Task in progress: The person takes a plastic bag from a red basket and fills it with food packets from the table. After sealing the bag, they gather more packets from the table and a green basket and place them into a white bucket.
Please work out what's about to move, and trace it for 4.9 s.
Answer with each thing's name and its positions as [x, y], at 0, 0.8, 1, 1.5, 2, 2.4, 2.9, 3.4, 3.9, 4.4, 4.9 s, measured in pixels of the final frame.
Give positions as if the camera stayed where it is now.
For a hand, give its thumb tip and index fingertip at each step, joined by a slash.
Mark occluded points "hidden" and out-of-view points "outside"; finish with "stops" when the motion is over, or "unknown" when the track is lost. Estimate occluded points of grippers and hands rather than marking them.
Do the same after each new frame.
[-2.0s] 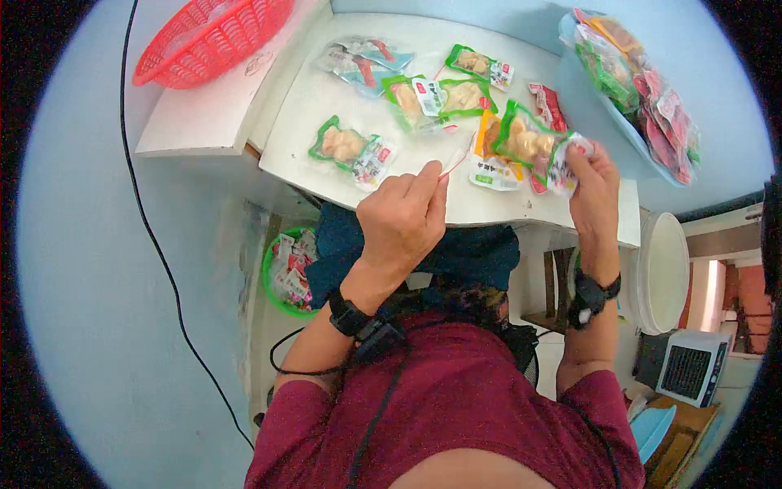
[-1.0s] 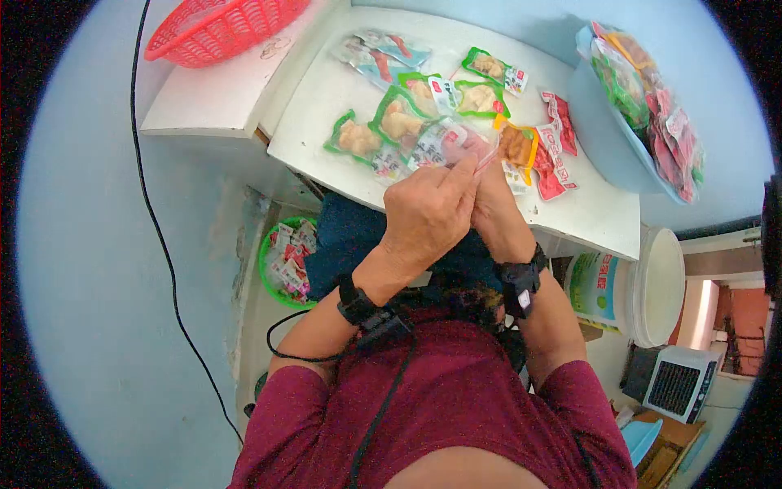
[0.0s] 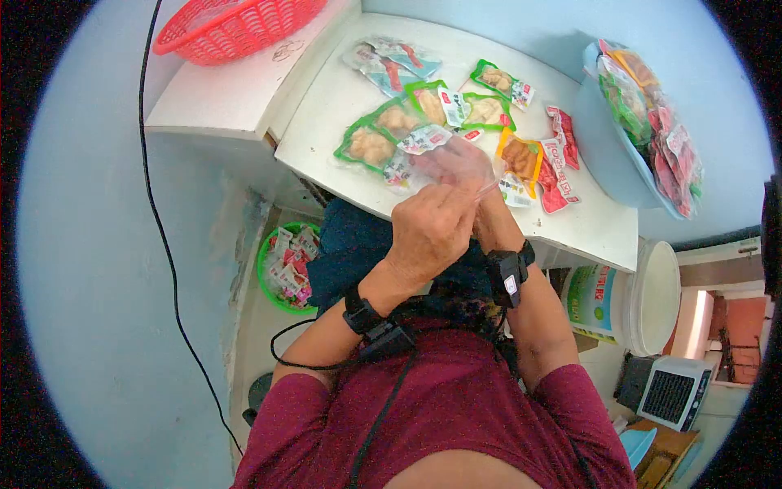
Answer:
green-edged snack packet: [502, 83] [505, 84] [501, 80] [507, 75] [541, 204] [484, 188] [425, 135] [408, 119] stops
left hand: [470, 199]/[476, 180] [454, 204]/[454, 181] [454, 224]/[451, 204] [456, 218]/[456, 212] [462, 205]/[464, 189] [455, 204]/[462, 185] [469, 213]/[478, 191] [470, 216]/[480, 193] [437, 163]/[437, 129] [435, 169]/[435, 140] [367, 180]/[363, 158]
right hand: [423, 162]/[423, 156] [528, 95]/[536, 103] [510, 90]/[537, 96] [523, 70]/[523, 76] [571, 205]/[562, 187] [511, 199]/[503, 174] [447, 164]/[442, 138] [426, 139]/[426, 114] [444, 122]/[434, 113] [497, 159]/[480, 148] [419, 197]/[411, 166]

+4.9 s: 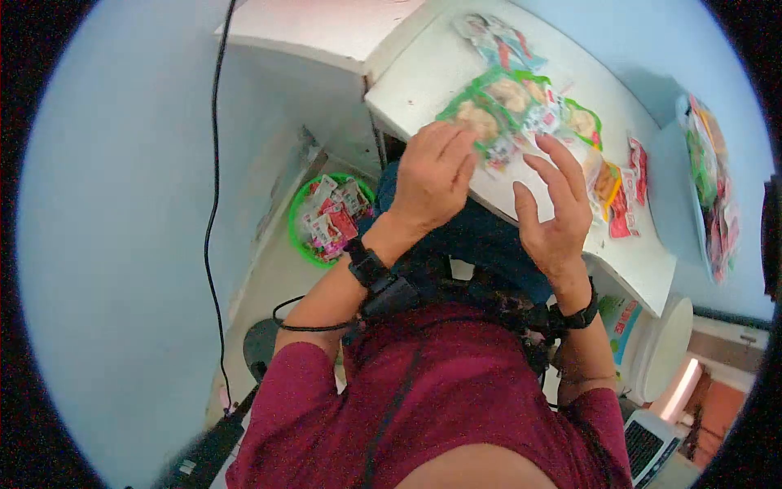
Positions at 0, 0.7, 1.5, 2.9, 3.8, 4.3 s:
green plastic basket of snacks: [334, 219] [334, 219] [337, 196] [329, 190] stops
left hand: [472, 155]/[475, 132] [302, 180]/[302, 183] [329, 219]/[326, 217] [319, 228]/[326, 236] [325, 225]/[332, 227] [322, 224]/[328, 222]
right hand: [523, 188]/[531, 157] [413, 83]/[395, 42] [371, 25]/outside outside outside outside

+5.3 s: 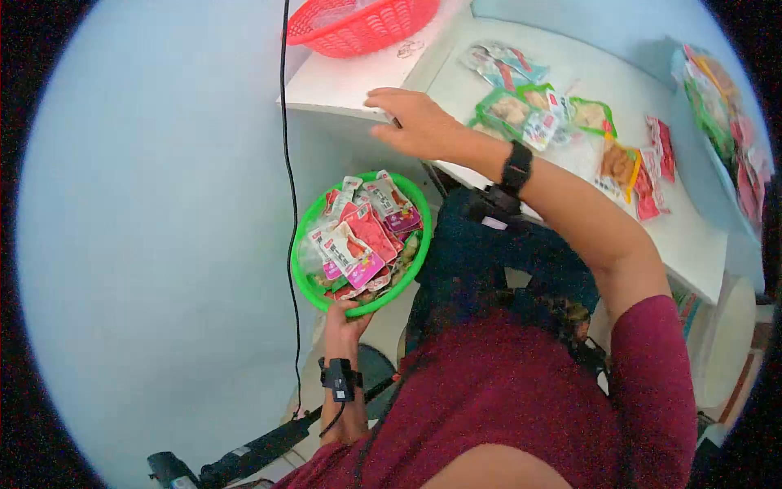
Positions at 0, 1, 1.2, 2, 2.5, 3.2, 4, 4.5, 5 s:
green plastic basket of snacks: [360, 243] [386, 268] [374, 254] [374, 224] [372, 213] [373, 221] [377, 211] [378, 216] [368, 231]
left hand: [356, 311]/[350, 291] [337, 331]/[342, 297] [325, 302]/[334, 274] [335, 285]/[337, 254] [335, 276]/[324, 243] [335, 271]/[333, 253] [345, 271]/[344, 254] [347, 275]/[346, 257] [343, 288]/[338, 270]
right hand: [374, 132]/[368, 106] [465, 286]/[458, 266] [433, 311]/[430, 287] [422, 314]/[422, 289] [438, 287]/[435, 256] [420, 300]/[424, 271] [386, 328]/[385, 319] [377, 288]/[380, 281] [410, 398]/[417, 382]

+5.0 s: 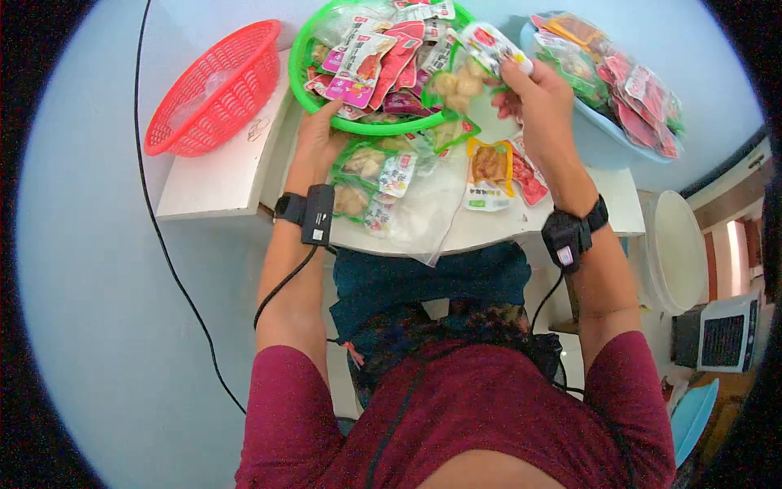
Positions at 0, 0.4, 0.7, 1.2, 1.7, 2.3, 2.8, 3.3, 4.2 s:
green-edged snack packet: [474, 68] [535, 153] [531, 201] [517, 231] [476, 230] [373, 207] [363, 196] [358, 200] [363, 206]
left hand: [341, 100]/[336, 91] [335, 129]/[305, 120] [439, 235]/[423, 204] [439, 221]/[432, 227] [441, 226]/[433, 207] [446, 230]/[440, 206] [452, 228]/[445, 212] [448, 228]/[442, 211] [408, 281]/[405, 256]
right hand: [503, 62]/[495, 72] [559, 153]/[551, 154] [548, 209]/[548, 195] [535, 241]/[524, 215] [493, 242]/[479, 212] [418, 208]/[402, 195] [383, 231]/[371, 219] [383, 239]/[375, 226] [501, 218]/[493, 208]

